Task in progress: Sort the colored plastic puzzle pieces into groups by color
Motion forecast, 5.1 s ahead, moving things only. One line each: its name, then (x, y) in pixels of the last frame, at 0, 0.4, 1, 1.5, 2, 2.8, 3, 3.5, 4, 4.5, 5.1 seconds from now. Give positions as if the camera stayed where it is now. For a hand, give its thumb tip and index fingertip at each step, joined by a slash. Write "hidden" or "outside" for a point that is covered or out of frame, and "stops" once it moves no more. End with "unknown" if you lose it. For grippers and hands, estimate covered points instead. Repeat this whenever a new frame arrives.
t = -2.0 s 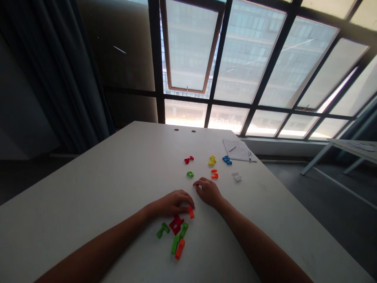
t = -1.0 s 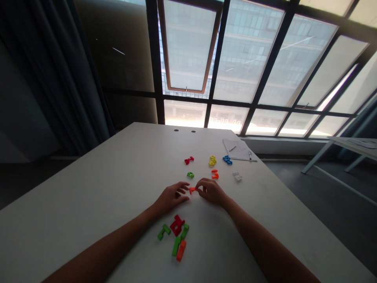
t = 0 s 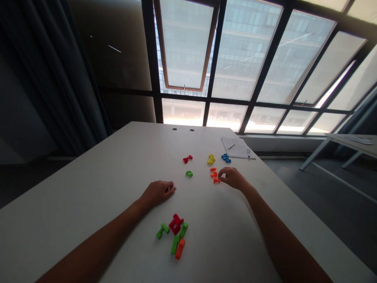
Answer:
red notched piece: (178, 219) (178, 219) (190, 208) (193, 202) (203, 194) (195, 170) (194, 166) (191, 161) stops
green bar piece: (183, 230) (183, 230) (183, 230) (183, 230) (183, 230) (183, 230) (183, 230) (183, 230) (183, 230) (188, 234) (198, 198)
right hand: (219, 178)/(218, 179) (194, 226)/(180, 216) (197, 214)/(191, 210) (198, 206)/(193, 206) (207, 196)/(202, 191) (198, 170)/(196, 162) (197, 166)/(194, 159) (193, 162)/(191, 156) (196, 214)/(182, 216) (193, 237)/(182, 231) (201, 202)/(200, 198)

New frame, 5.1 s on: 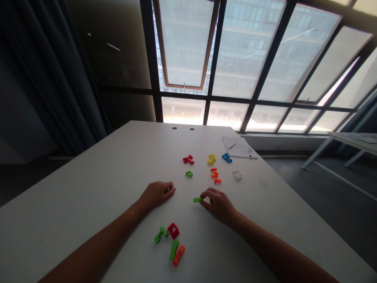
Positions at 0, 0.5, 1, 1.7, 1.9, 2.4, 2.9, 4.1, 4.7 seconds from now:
green bar piece: (198, 200) (199, 199) (196, 198) (189, 178) stops
red square piece with hole: (173, 230) (173, 230) (173, 230) (173, 230) (173, 230) (173, 230) (188, 199) (200, 174) (192, 166)
right hand: (201, 203)/(200, 200) (201, 203)/(203, 200) (201, 199)/(199, 196) (191, 184)/(193, 179) (188, 193)/(186, 192) (173, 241)/(165, 231) (187, 207)/(182, 199) (203, 178)/(201, 170) (195, 165)/(194, 157)

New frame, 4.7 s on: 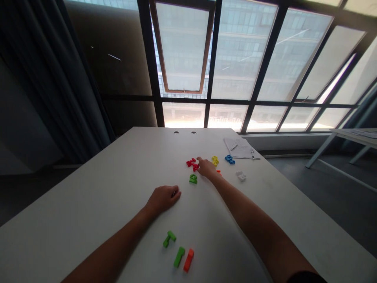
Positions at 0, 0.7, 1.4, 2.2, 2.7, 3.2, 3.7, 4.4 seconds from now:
orange bar piece: (188, 260) (188, 260) (196, 214) (204, 203) (218, 189) (222, 186) stops
green bar piece: (179, 257) (179, 257) (179, 257) (179, 257) (179, 257) (179, 257) (179, 257) (193, 217)
right hand: (199, 168)/(197, 160) (184, 203)/(185, 197) (196, 211)/(196, 212) (208, 203)/(205, 202) (220, 189)/(219, 188) (222, 189)/(221, 188) (191, 253)/(175, 242) (197, 218)/(194, 216)

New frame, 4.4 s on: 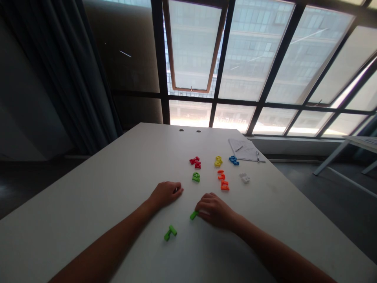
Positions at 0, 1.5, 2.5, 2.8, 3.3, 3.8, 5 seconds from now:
green bar piece: (194, 215) (196, 183) stops
green T-shaped piece: (170, 233) (170, 233) (171, 233) (173, 231) (194, 193) (196, 187) (196, 186)
left hand: (182, 189)/(176, 193) (183, 189)/(177, 194) (183, 189)/(176, 194) (183, 189)/(177, 194) (182, 189)/(176, 194) (183, 189)/(176, 194) (182, 223)/(176, 230)
right hand: (198, 216)/(195, 214) (200, 192)/(198, 180) (183, 254)/(172, 238) (185, 243)/(175, 233) (202, 201)/(195, 194) (203, 200)/(197, 189) (209, 249)/(199, 249)

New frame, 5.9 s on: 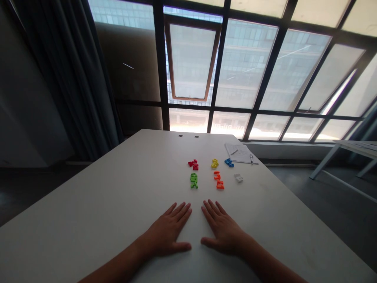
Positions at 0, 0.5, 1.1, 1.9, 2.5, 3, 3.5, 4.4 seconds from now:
orange T-shaped piece: (220, 182) (220, 182) (220, 182) (220, 182) (220, 182) (200, 183) (177, 197) hidden
red notched piece: (196, 164) (196, 164) (196, 164) (196, 164) (196, 164) (185, 166) hidden hidden
green bar piece: (194, 178) (194, 178) (194, 178) (194, 178) (194, 178) (191, 181) (166, 194) (166, 194)
red square piece with hole: (196, 167) (196, 167) (196, 167) (196, 167) (196, 167) (186, 170) (159, 185) (158, 184)
orange bar piece: (220, 187) (220, 187) (220, 187) (220, 187) (220, 187) (201, 188) (178, 202) (173, 200)
green bar piece: (194, 182) (194, 182) (194, 182) (194, 182) (194, 182) (193, 184) (168, 198) (168, 197)
green T-shaped piece: (194, 186) (194, 186) (194, 186) (194, 186) (194, 186) (194, 186) (169, 200) (168, 201)
green square piece with hole: (194, 175) (194, 175) (194, 175) (194, 175) (194, 175) (190, 176) (162, 191) (161, 189)
red plastic piece: (191, 163) (191, 163) (191, 163) (191, 163) (191, 163) (178, 165) (149, 181) hidden
orange U-shaped piece: (217, 175) (217, 175) (217, 175) (217, 175) (217, 175) (196, 176) (171, 188) (169, 186)
yellow plastic pieces: (214, 164) (214, 164) (214, 164) (214, 164) (214, 162) (191, 170) (157, 178) (160, 180)
blue plastic pieces: (229, 163) (229, 163) (229, 163) (229, 163) (218, 160) (189, 161) (162, 173) (163, 172)
white plastic piece: (239, 178) (239, 178) (239, 178) (239, 178) (215, 179) (192, 180) (167, 182) hidden
right hand: (203, 244)/(200, 208) (202, 243)/(200, 208) (212, 215)/(206, 208) (234, 161)/(235, 155) (216, 159)/(216, 155) (184, 161)/(183, 159) (164, 159)/(161, 164) (163, 216)/(171, 178)

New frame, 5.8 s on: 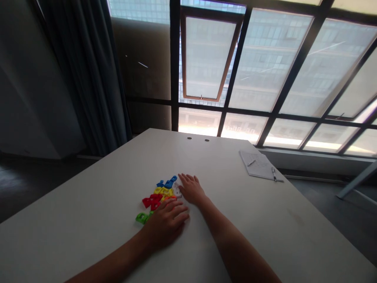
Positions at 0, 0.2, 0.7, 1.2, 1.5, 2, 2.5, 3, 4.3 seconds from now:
left hand: (183, 220)/(188, 216) (186, 223)/(191, 221) (176, 214)/(186, 214) (175, 209)/(180, 210) (177, 212)/(181, 212) (176, 211)/(180, 211) (176, 211)/(181, 209) (194, 258)/(203, 241) (193, 282)/(204, 235)
right hand: (179, 186)/(177, 176) (179, 187)/(175, 178) (181, 185)/(180, 178) (183, 187)/(180, 181) (189, 215)/(185, 202) outside/(197, 261) outside/(198, 263) (212, 268)/(204, 260) outside/(211, 236)

